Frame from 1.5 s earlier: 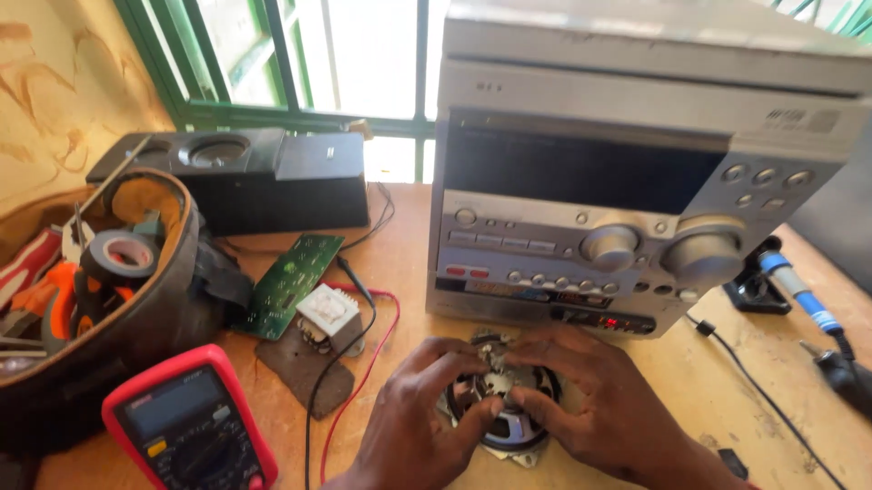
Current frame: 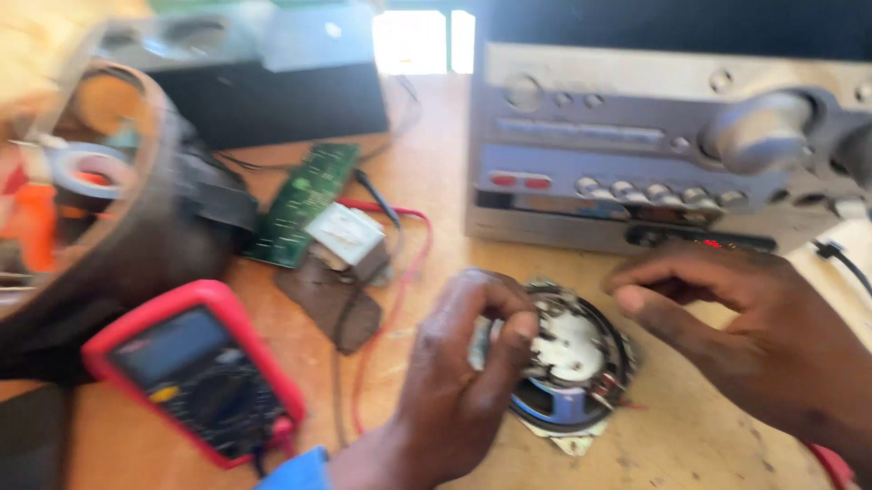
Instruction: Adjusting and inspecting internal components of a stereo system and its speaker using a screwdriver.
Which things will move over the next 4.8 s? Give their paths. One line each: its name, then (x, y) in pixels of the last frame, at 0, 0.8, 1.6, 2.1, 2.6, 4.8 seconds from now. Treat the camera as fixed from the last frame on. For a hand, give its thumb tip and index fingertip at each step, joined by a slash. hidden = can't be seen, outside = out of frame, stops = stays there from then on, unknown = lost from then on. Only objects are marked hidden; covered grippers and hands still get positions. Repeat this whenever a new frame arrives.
round speaker driver: (559, 362) (518, 369) (552, 360) stops
left hand: (524, 321)/(524, 327) (494, 280)/(475, 270) outside outside outside (763, 309)/(744, 302)
right hand: (626, 302)/(611, 296) (539, 378)/(534, 406) (94, 101)/(132, 106) (84, 194)/(44, 167) outside outside

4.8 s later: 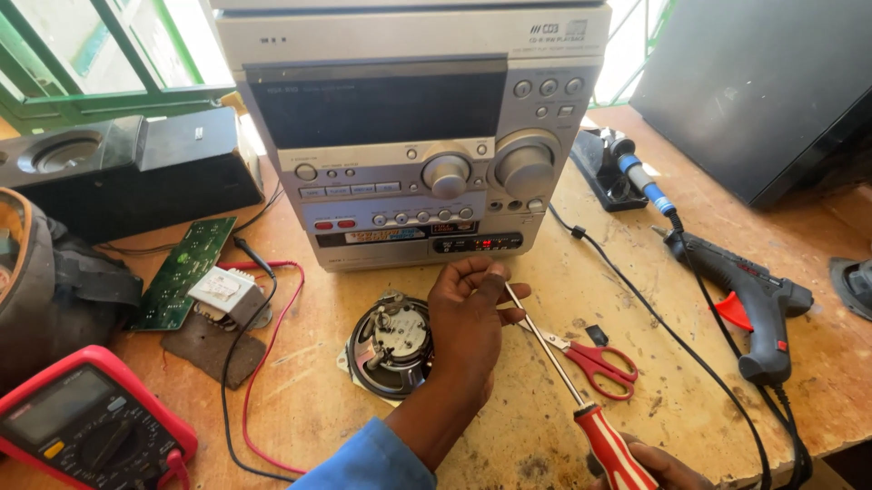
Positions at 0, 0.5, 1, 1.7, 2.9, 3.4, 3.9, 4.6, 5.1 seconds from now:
screwdriver with stars-and-stripes handle: (583, 408) (578, 404) (578, 379) (575, 373) (573, 366) (570, 369) (579, 363) stops
left hand: (500, 268)/(494, 266) (526, 281)/(522, 273) (533, 270)/(527, 263) (533, 267)/(525, 256) (540, 266)/(549, 273) (539, 262)/(545, 270) (549, 263)/(544, 273) (546, 268)/(556, 280) (548, 264)/(548, 277)
right hand: outside/(636, 441) (583, 488)/(626, 439) (574, 460)/(616, 419) (571, 450)/(612, 413) (629, 411)/(563, 418) (615, 415)/(581, 417) (603, 432)/(627, 397) (635, 409)/(578, 408) (623, 409)/(603, 397)

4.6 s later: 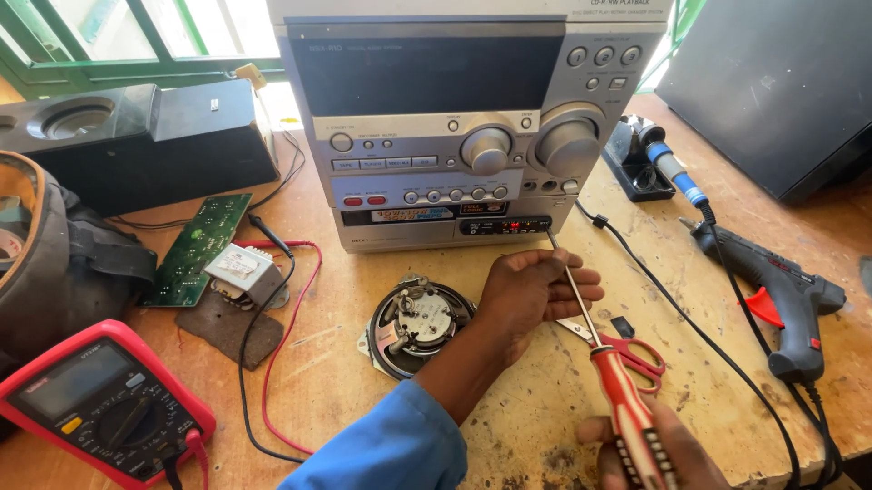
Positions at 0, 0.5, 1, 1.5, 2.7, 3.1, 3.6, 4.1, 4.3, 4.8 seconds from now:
screwdriver with stars-and-stripes handle: (602, 350) (601, 350) (598, 353) (608, 348) (496, 316) (472, 298) (471, 287) (468, 298) (464, 304) (464, 309)
left hand: (572, 255)/(581, 267) (575, 251)/(573, 264) (578, 249)/(568, 263) (567, 254)/(547, 243) (352, 268)/(358, 276) (369, 308)/(376, 314) (369, 324)/(386, 314) (382, 330)/(384, 337) (381, 337)/(386, 325) (378, 344)/(378, 332)
right hand: (657, 401)/(597, 399) (644, 400)/(621, 388) (618, 400)/(621, 379) (631, 395)/(625, 370) (501, 364)/(504, 338) (466, 330)/(475, 304) (470, 320)/(476, 298) (461, 331)/(474, 305) (461, 333)/(474, 306) (463, 339)/(476, 312)

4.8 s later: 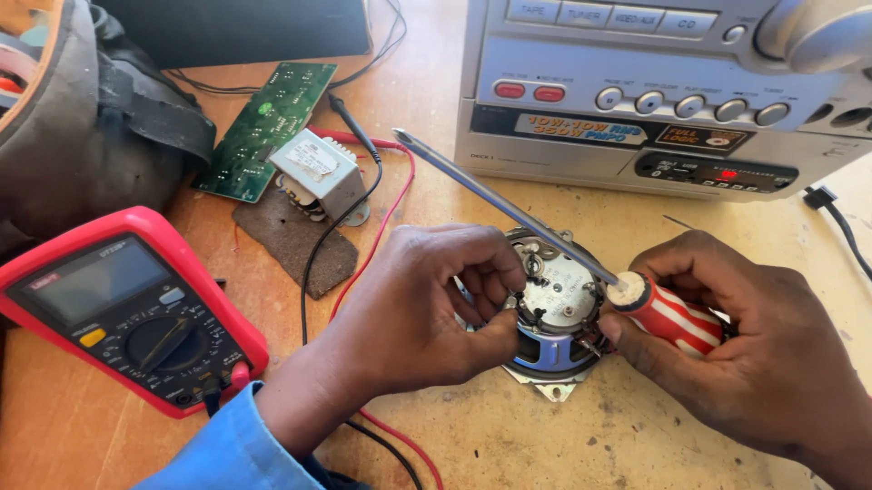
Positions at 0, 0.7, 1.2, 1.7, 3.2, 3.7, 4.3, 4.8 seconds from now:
round speaker driver: (555, 308) (555, 308) (553, 304) (550, 305) (552, 309) (558, 322) (568, 330) (559, 331)
screwdriver with stars-and-stripes handle: (623, 289) (676, 267) (687, 266) (663, 271) (675, 285) (668, 286) (685, 295) (699, 297)
left hand: (508, 321)/(514, 304) (511, 328)/(510, 297) (517, 295)/(532, 245) (518, 297)/(523, 247) (477, 306)/(549, 246) (516, 341)/(539, 276) (507, 340)/(533, 300) (521, 353)/(530, 299)
right hand: (612, 330)/(641, 297) (657, 302)/(644, 286) (676, 311)/(625, 270) (648, 309)/(604, 262) (601, 332)/(632, 294) (620, 316)/(637, 290) (630, 301)/(658, 276) (626, 319)/(668, 294)

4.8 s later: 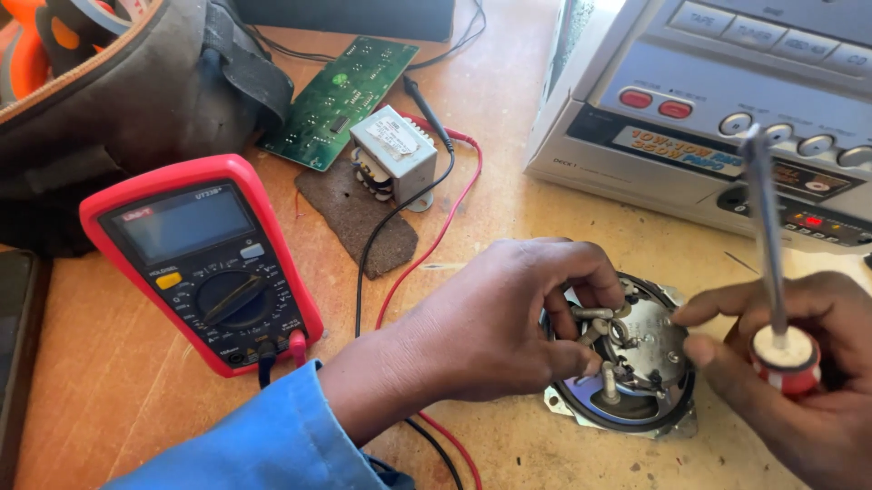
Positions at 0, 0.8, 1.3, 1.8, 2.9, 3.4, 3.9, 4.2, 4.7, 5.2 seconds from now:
screwdriver with stars-and-stripes handle: (781, 342) (729, 380) (750, 367) (755, 361) (746, 354) (732, 344) (737, 360) (762, 443) (755, 471) (737, 448)
left hand: (592, 370)/(610, 317) (631, 409)/(622, 303) (649, 367)/(627, 379) (646, 363)/(633, 365) (673, 380)/(653, 365) (685, 341)/(657, 339) (660, 192)/(609, 160) (745, 177)/(696, 167) (779, 202)/(730, 195) (762, 262)/(740, 238)
right hand: (694, 352)/(745, 333) (662, 388)/(695, 357) (679, 366)/(709, 360) (686, 364)/(707, 360) (687, 362)/(704, 353) (682, 364)/(718, 334) (780, 441)/(746, 338) outside/(782, 424) outside/(759, 450) outside/(746, 432)

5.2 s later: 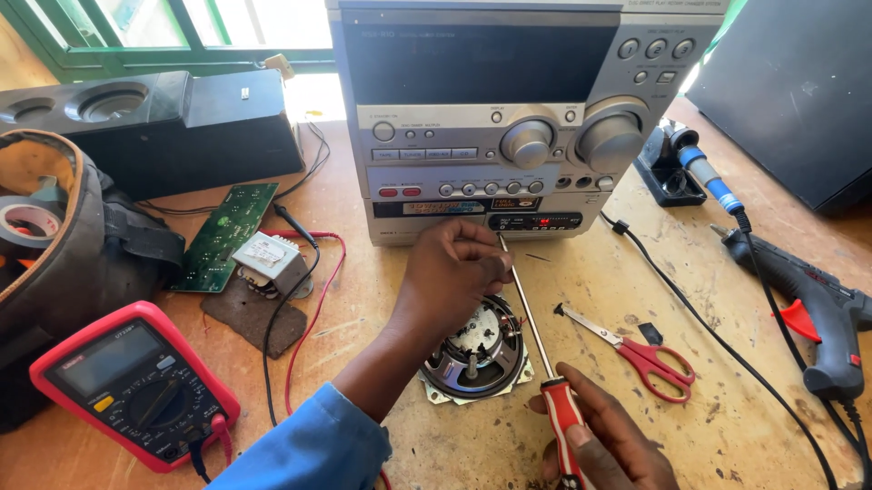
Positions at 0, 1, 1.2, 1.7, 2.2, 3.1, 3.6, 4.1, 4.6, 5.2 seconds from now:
round speaker driver: (477, 347) (477, 347) (477, 347) (382, 344) (366, 339) stops
screwdriver with stars-and-stripes handle: (553, 380) (557, 385) (522, 351) (444, 330) (527, 366) (536, 385) (545, 383) (540, 369) (535, 365) (528, 364)
left hand: (508, 256)/(494, 246) (473, 233)/(470, 227) (445, 232)/(425, 216) (332, 207)/(312, 204) (444, 210)/(417, 203) (463, 226)/(446, 231) (499, 236)/(485, 235) stops
right hand: (572, 425)/(562, 368) (545, 430)/(557, 393) (521, 390)/(518, 329) (450, 374)/(441, 341) (532, 394)/(517, 373) (568, 418)/(539, 394) (554, 421)/(562, 368) (545, 406)/(551, 353) (540, 402)/(544, 352) (534, 401)/(540, 349)

